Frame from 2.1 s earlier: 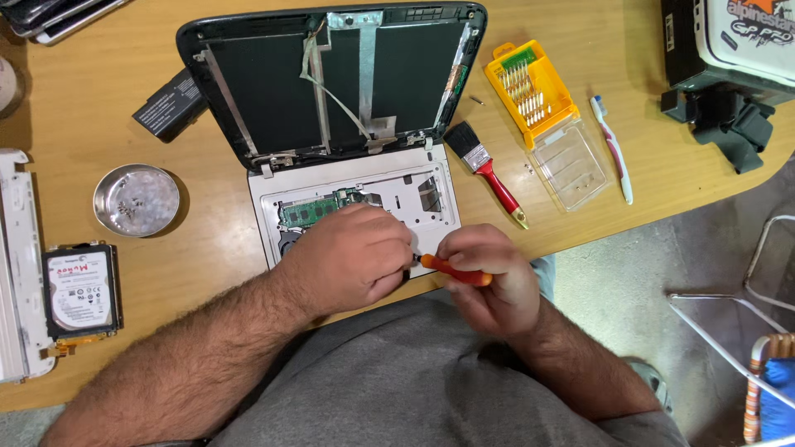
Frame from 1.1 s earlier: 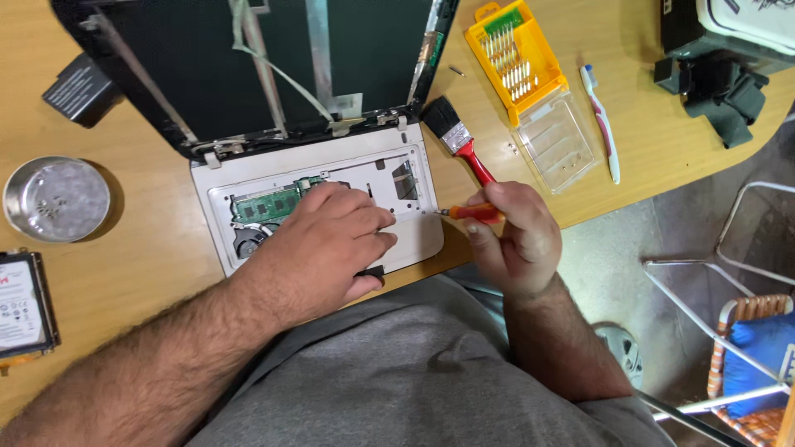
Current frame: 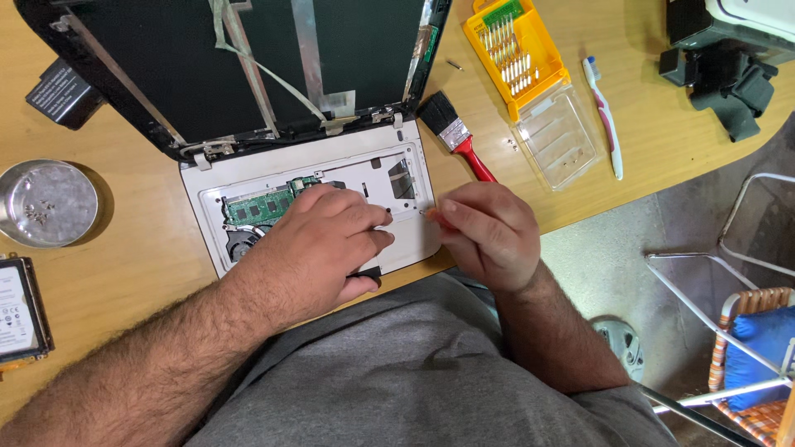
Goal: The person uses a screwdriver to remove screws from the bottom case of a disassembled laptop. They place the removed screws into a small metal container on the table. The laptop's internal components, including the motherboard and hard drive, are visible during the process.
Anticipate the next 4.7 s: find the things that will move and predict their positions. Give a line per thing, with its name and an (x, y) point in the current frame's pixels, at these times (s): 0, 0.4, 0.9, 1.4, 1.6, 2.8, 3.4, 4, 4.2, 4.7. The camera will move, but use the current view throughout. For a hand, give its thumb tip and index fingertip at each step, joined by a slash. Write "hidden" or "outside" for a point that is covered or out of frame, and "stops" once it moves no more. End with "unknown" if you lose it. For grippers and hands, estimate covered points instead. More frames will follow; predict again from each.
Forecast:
orange and red screwdriver: (437, 215) (447, 208) (434, 213) (447, 211) (441, 220) (426, 204) stops
left hand: (372, 295)/(388, 241) (370, 292)/(384, 244) (372, 291)/(386, 244) (379, 290)/(373, 251) (394, 285)/(389, 243) (435, 212)/(419, 203) (430, 212)/(421, 205) (436, 219)/(427, 200) (439, 213)/(433, 207) (437, 219)/(425, 202)
right hand: (439, 224)/(444, 206) (450, 219)/(468, 207) (435, 220)/(450, 223) (430, 220)/(453, 206) (414, 226)/(441, 223) (439, 221)/(437, 212) stops

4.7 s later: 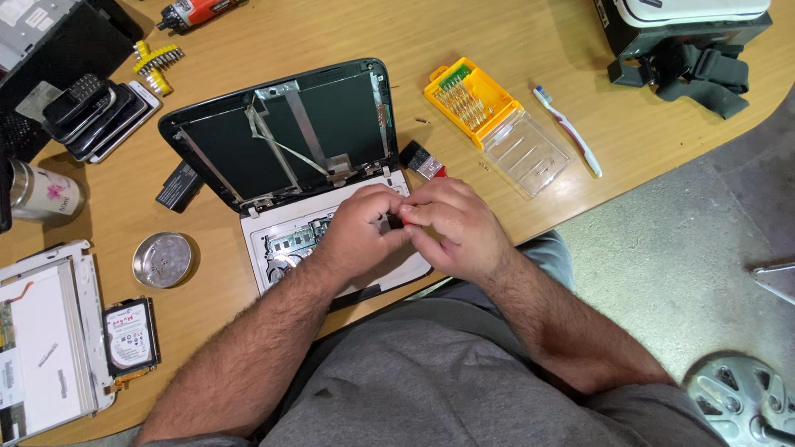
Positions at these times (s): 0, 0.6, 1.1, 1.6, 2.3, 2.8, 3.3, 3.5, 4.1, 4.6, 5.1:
orange and red screwdriver: (400, 216) (401, 222) (403, 223) (405, 225) (406, 224) (406, 225) (420, 221) (419, 225) (428, 232) (435, 235) (454, 227)
left hand: (415, 229)/(403, 218) (417, 234)/(403, 224) (421, 239)/(412, 221) (418, 236)/(411, 236) (419, 237)/(413, 223) (420, 232)/(413, 235) (372, 258)/(368, 238) (372, 263)/(369, 243) (336, 315)/(338, 297) (158, 321)/(145, 303) (162, 283)/(158, 290)
right hand: (401, 225)/(399, 215) (402, 229)/(397, 220) (404, 229)/(400, 219) (404, 231)/(403, 218) (404, 229)/(402, 215) (401, 228)/(401, 217) (412, 226)/(420, 215) (407, 231)/(412, 217) (427, 236)/(438, 225) (435, 240)/(447, 231) (462, 213)/(483, 205)

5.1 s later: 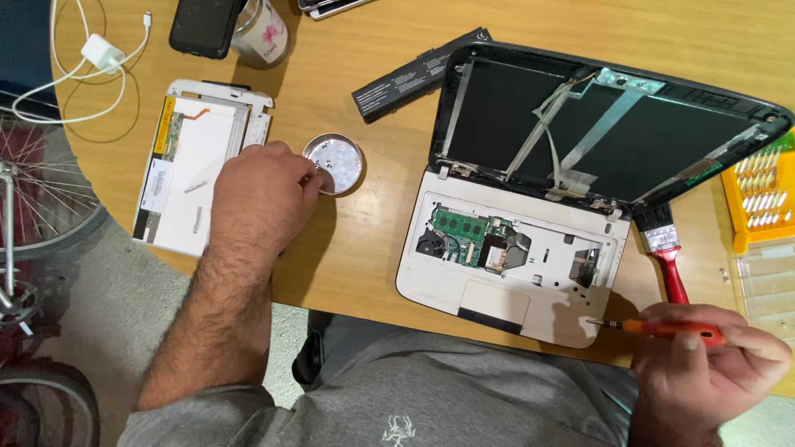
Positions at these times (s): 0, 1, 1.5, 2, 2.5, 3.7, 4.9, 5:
orange and red screwdriver: (661, 329) (649, 317) outside outside outside outside outside (726, 439)
left hand: (319, 178)/(311, 181) (379, 229)/(381, 234) (441, 365)/(419, 349) outside/(444, 431) outside (337, 420)/(312, 405) (636, 409)/(632, 385) (638, 408)/(652, 368)
right hand: (688, 324)/(730, 338) (674, 311)/(713, 317) outside outside outside outside outside outside/(737, 422)

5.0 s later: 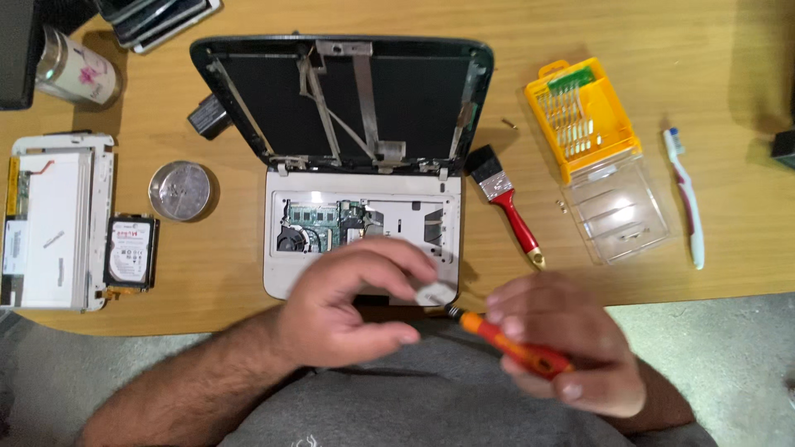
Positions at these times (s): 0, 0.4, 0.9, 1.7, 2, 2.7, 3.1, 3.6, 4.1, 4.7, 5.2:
orange and red screwdriver: (509, 344) (413, 272) (267, 182) (274, 179) (267, 182) (256, 182) (256, 185) (248, 186) (224, 181) (247, 181) (251, 181)
left hand: (421, 336)/(416, 296) (195, 123)/(185, 128) (204, 146)/(224, 135) (216, 146)/(249, 143) (223, 148)/(249, 145) (253, 167)/(255, 160) (254, 167)/(256, 163) (251, 168)/(259, 169) (248, 173)/(254, 171) (268, 189)/(275, 184) (271, 188)/(256, 177)
right hand: (522, 369)/(507, 326) (404, 288)/(457, 286) (282, 191)/(262, 163) (287, 192)/(268, 167) (280, 191)/(263, 172) (271, 191)/(251, 172) (269, 196)/(250, 175) (248, 200)/(250, 182) (229, 186)/(228, 176) (235, 189)/(230, 184) (233, 191)/(234, 172)

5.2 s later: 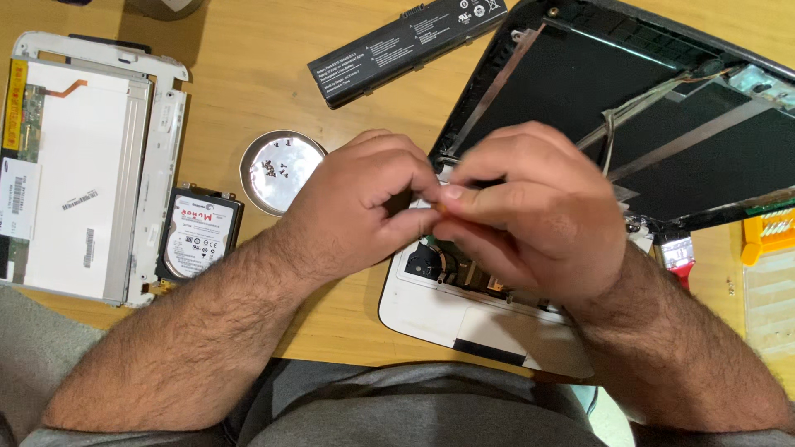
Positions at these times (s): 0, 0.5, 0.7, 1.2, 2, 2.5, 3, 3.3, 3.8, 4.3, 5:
orange and red screwdriver: (441, 209) (439, 215) (436, 214) (440, 223) (448, 217) (439, 225) (447, 221) (446, 208) stops
left hand: (442, 212)/(434, 197) (427, 221)/(439, 205) (440, 216)/(451, 212) (447, 221)/(461, 220) (454, 227)/(437, 206) (443, 236)/(438, 203) (456, 238)/(476, 207) (452, 221)/(451, 197) (445, 218)/(459, 204) (448, 216)/(454, 197) (447, 228)/(457, 195)
right hand: (433, 229)/(444, 204) (417, 253)/(443, 212) (441, 229)/(437, 212) (450, 231)/(447, 230) (435, 245)/(450, 230) (430, 245)/(443, 226) (427, 249)/(459, 226) (452, 226)/(450, 222) (455, 232)/(457, 225) (431, 235)/(453, 210) (446, 232)/(463, 227)

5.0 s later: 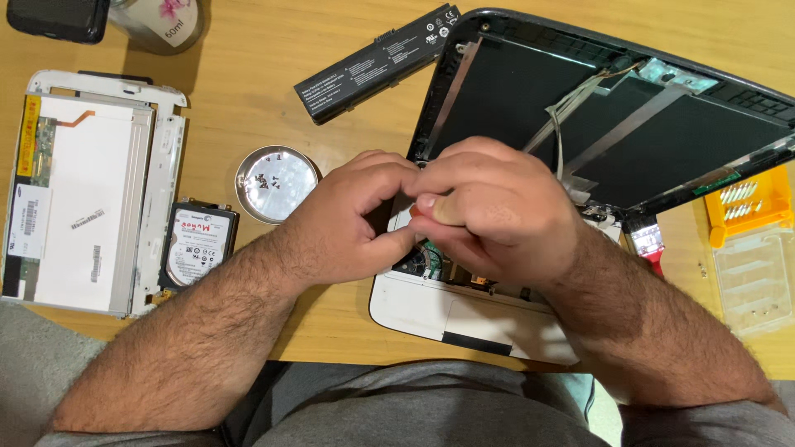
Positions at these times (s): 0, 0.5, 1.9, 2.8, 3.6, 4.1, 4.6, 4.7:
right hand: (418, 223)/(433, 218) (401, 228)/(439, 206) (416, 225)/(423, 208) (412, 220)/(429, 208) (408, 230)/(423, 209) stops

